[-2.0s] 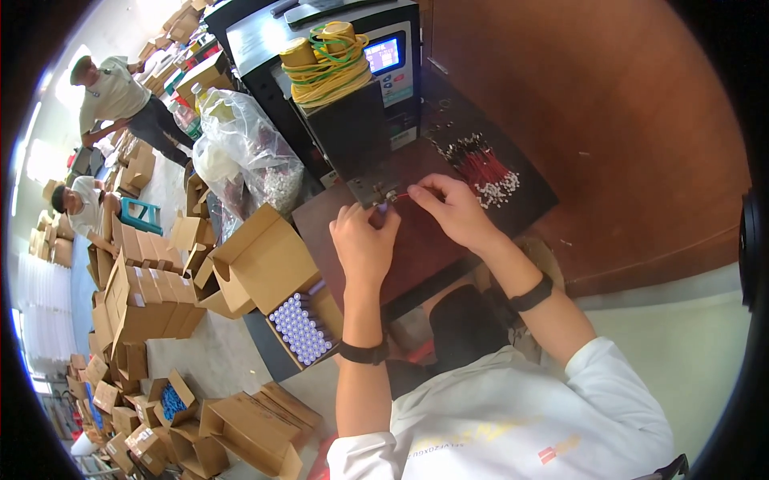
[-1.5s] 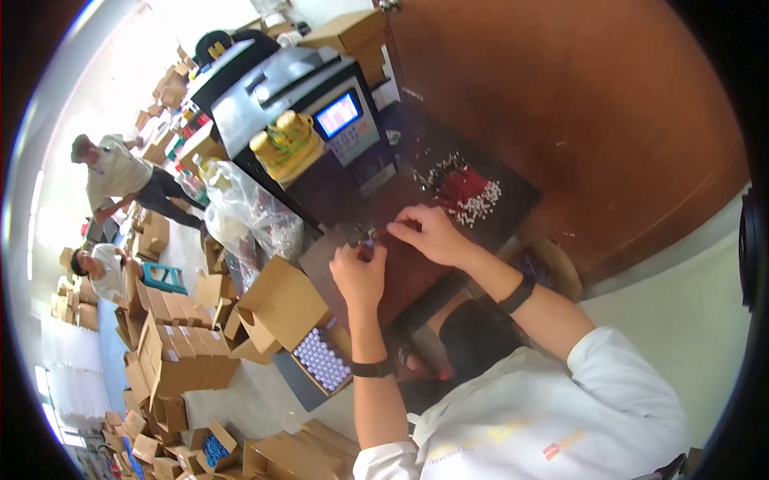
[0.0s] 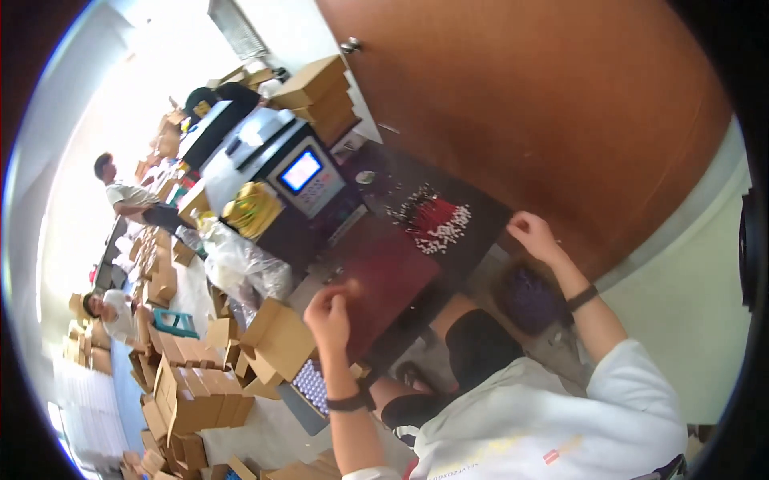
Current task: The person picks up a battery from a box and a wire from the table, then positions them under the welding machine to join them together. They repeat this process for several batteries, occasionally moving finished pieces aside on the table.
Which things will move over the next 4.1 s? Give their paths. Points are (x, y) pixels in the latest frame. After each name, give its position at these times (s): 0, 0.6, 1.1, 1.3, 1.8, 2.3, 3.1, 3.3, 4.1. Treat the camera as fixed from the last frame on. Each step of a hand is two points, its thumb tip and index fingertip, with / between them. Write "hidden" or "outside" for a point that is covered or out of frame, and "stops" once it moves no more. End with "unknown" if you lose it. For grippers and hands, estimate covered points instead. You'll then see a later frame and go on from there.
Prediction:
purple cylindrical battery: hidden hidden hidden hidden hidden (336, 302) (348, 283) stops
red wire with white connector: hidden hidden (465, 243) (475, 237) (477, 218) (412, 242) (371, 259) stops
left hand: (335, 295)/(340, 290) (317, 373)/(309, 369) (334, 358)/(330, 354) (333, 362)/(330, 352) (333, 361)/(332, 351) (343, 311)/(331, 304) (356, 287)/(345, 286) (355, 286)/(344, 285) (349, 286)/(340, 281)
right hand: (512, 228)/(515, 225) (463, 239)/(464, 235) (471, 247)/(473, 245) (482, 239)/(483, 241) (487, 215)/(492, 214) (419, 234)/(422, 241) (378, 249)/(383, 251) stops

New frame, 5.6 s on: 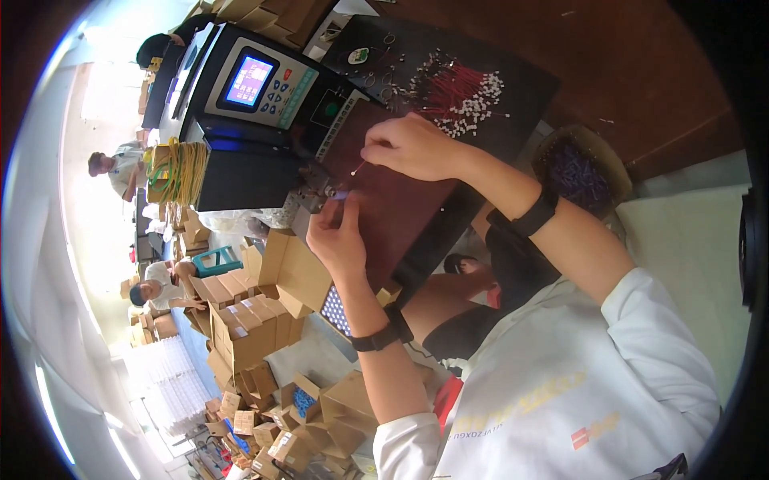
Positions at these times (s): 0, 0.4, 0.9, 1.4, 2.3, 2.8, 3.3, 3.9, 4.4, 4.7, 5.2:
purple cylindrical battery: (340, 196) (343, 193) (340, 201) (344, 201) (346, 197) (556, 138) hidden hidden hidden hidden hidden
red wire with white connector: (361, 166) (364, 163) (355, 161) (349, 192) (353, 188) (577, 139) hidden hidden hidden hidden hidden
purple cylindrical battery: hidden hidden hidden hidden hidden hidden hidden hidden (339, 242) (345, 235) (348, 198)
red wire with white connector: hidden hidden hidden hidden hidden hidden hidden hidden (509, 120) (524, 91) (383, 161)
left hand: (352, 194)/(342, 195) (351, 196)/(339, 198) (349, 201)/(339, 206) (352, 199)/(344, 201) (356, 202)/(348, 198) (319, 270)/(316, 264) (346, 298)/(335, 304) (338, 296)/(335, 303) (337, 240)/(333, 238) (356, 226)/(347, 226) (359, 195)/(348, 199)
right hand: (367, 154)/(374, 154) (369, 154)/(373, 155) (368, 161)/(369, 156) (358, 189)/(366, 186) (364, 189)/(373, 184) (587, 140)/(592, 145) (506, 121)/(512, 116) (501, 126)/(502, 121) (535, 120)/(533, 119) (543, 89)/(546, 93) (402, 150)/(406, 149)

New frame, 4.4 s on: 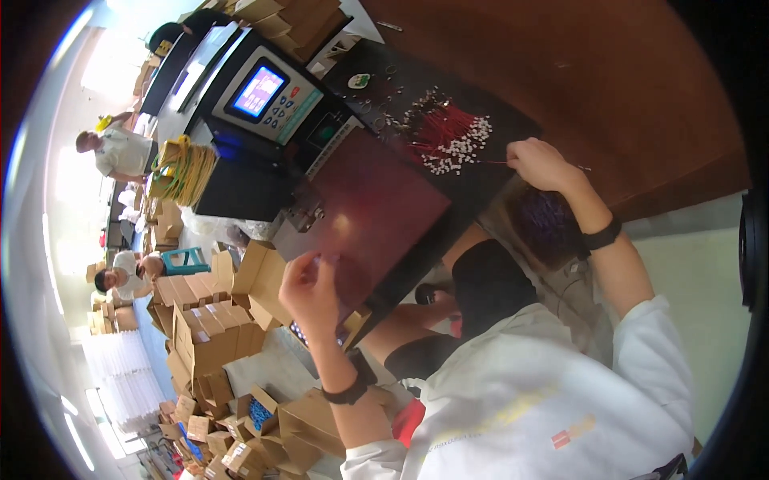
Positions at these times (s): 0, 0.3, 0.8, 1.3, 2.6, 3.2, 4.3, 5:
purple cylindrical battery: (320, 260) (327, 254) (334, 219) (337, 216) (327, 226) (332, 221) (335, 215) (512, 196)
red wire with white connector: (495, 162) (515, 138) (375, 189) (368, 190) (355, 216) (351, 201) (348, 204) (535, 189)
left hand: (318, 258)/(314, 256) (339, 247)/(330, 245) (345, 217)/(333, 220) (347, 215)/(335, 221) (332, 223)/(324, 222) (341, 224)/(333, 221) (346, 215)/(333, 217) (364, 223)/(351, 221)
right hand: (520, 165)/(518, 164) (533, 139)/(535, 142) (395, 180)/(398, 181) (386, 182)/(390, 176) (366, 213)/(372, 211) (370, 198)/(374, 195) (361, 204)/(365, 197) (548, 193)/(552, 191)

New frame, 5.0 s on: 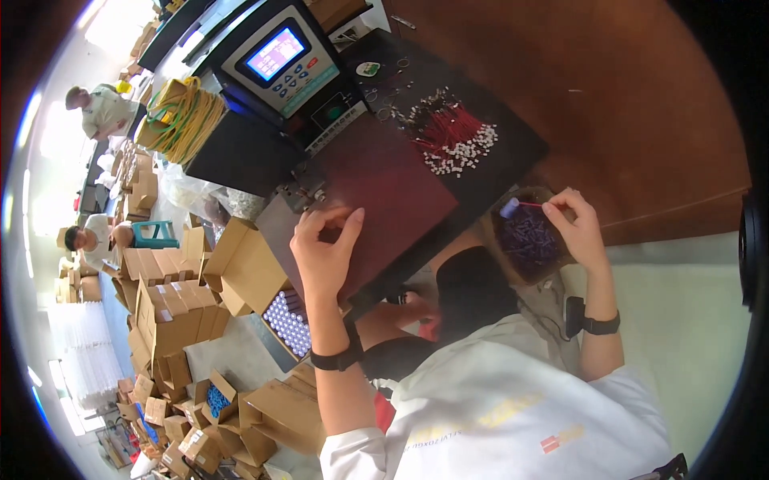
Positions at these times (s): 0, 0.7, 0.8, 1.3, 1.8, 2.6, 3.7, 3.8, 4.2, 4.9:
purple cylindrical battery: hidden hidden hidden hidden (271, 308) (309, 249) (331, 203) stops
red wire with white connector: hidden hidden hidden hidden (474, 159) (507, 150) (379, 180) stops
left hand: (358, 215)/(344, 211) (267, 291)/(269, 296) (279, 293)/(273, 299) (289, 291)/(281, 296) (274, 290)/(268, 295) (320, 247)/(309, 248) (338, 213)/(321, 203) stops
right hand: (546, 209)/(549, 208) (474, 167)/(480, 160) (474, 164)/(481, 157) (473, 168)/(476, 159) (481, 167)/(482, 162) (528, 154)/(526, 156) (405, 175)/(409, 178) stops

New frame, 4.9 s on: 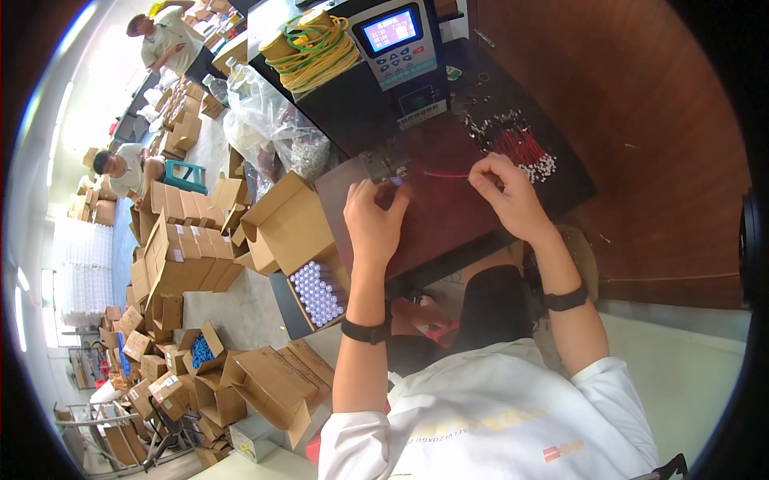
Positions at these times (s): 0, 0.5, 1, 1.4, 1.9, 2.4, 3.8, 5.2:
purple cylindrical battery: (395, 181) (397, 181) (396, 185) (404, 189) (394, 198) (398, 186) (538, 238) hidden
red wire with white connector: (447, 175) (448, 177) (451, 176) (460, 166) (449, 186) (425, 187) (563, 239) hidden
left hand: (403, 190)/(389, 183) (402, 192)/(387, 184) (403, 195)/(389, 188) (404, 197)/(392, 185) (398, 201)/(391, 195) (407, 192)/(395, 187) (422, 211)/(411, 198) (319, 269)/(310, 267)
right hand: (473, 178)/(475, 179) (473, 180)/(476, 181) (475, 180)/(478, 183) (482, 172)/(481, 177) (470, 188)/(475, 192) (443, 193)/(447, 191) (579, 242)/(583, 243) (531, 198)/(535, 196)

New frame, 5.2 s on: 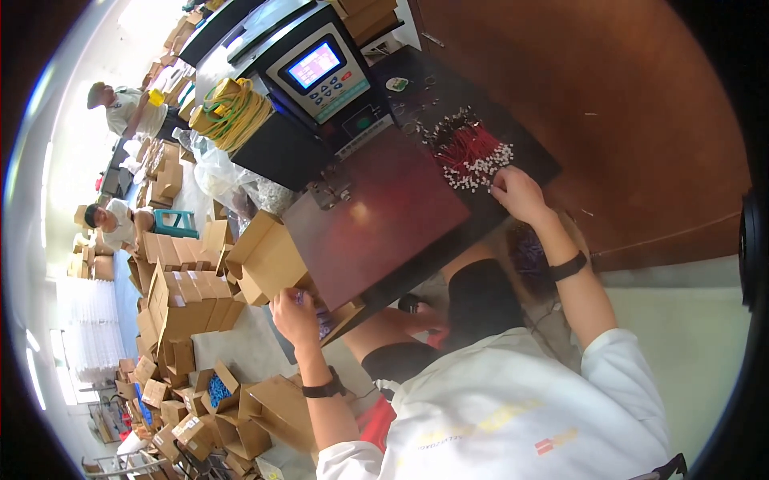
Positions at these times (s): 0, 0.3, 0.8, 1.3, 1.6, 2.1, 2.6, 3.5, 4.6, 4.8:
purple cylindrical battery: hidden hidden (278, 305) (328, 264) (328, 261) (331, 260) (347, 210) (354, 203) (349, 209) (353, 204)
red wire with white connector: hidden hidden hidden (498, 183) (510, 182) (522, 160) (404, 205) (392, 194) (369, 195) (365, 192)
left hand: (304, 295)/(296, 295) (307, 293)/(300, 292) (287, 290)/(277, 286) (334, 259)/(322, 251) (341, 258)/(328, 259) (345, 257)/(331, 257) (357, 216)/(342, 213) (363, 209)/(352, 207) (358, 212)/(347, 213) (363, 207)/(352, 208)
right hand: (496, 190)/(500, 186) (499, 183)/(504, 180) (513, 181)/(518, 175) (502, 186)/(505, 183) (525, 182)/(522, 178) (538, 164)/(536, 165) (420, 193)/(422, 194) (408, 189)/(411, 184) (384, 193)/(389, 190) (378, 192)/(383, 188)

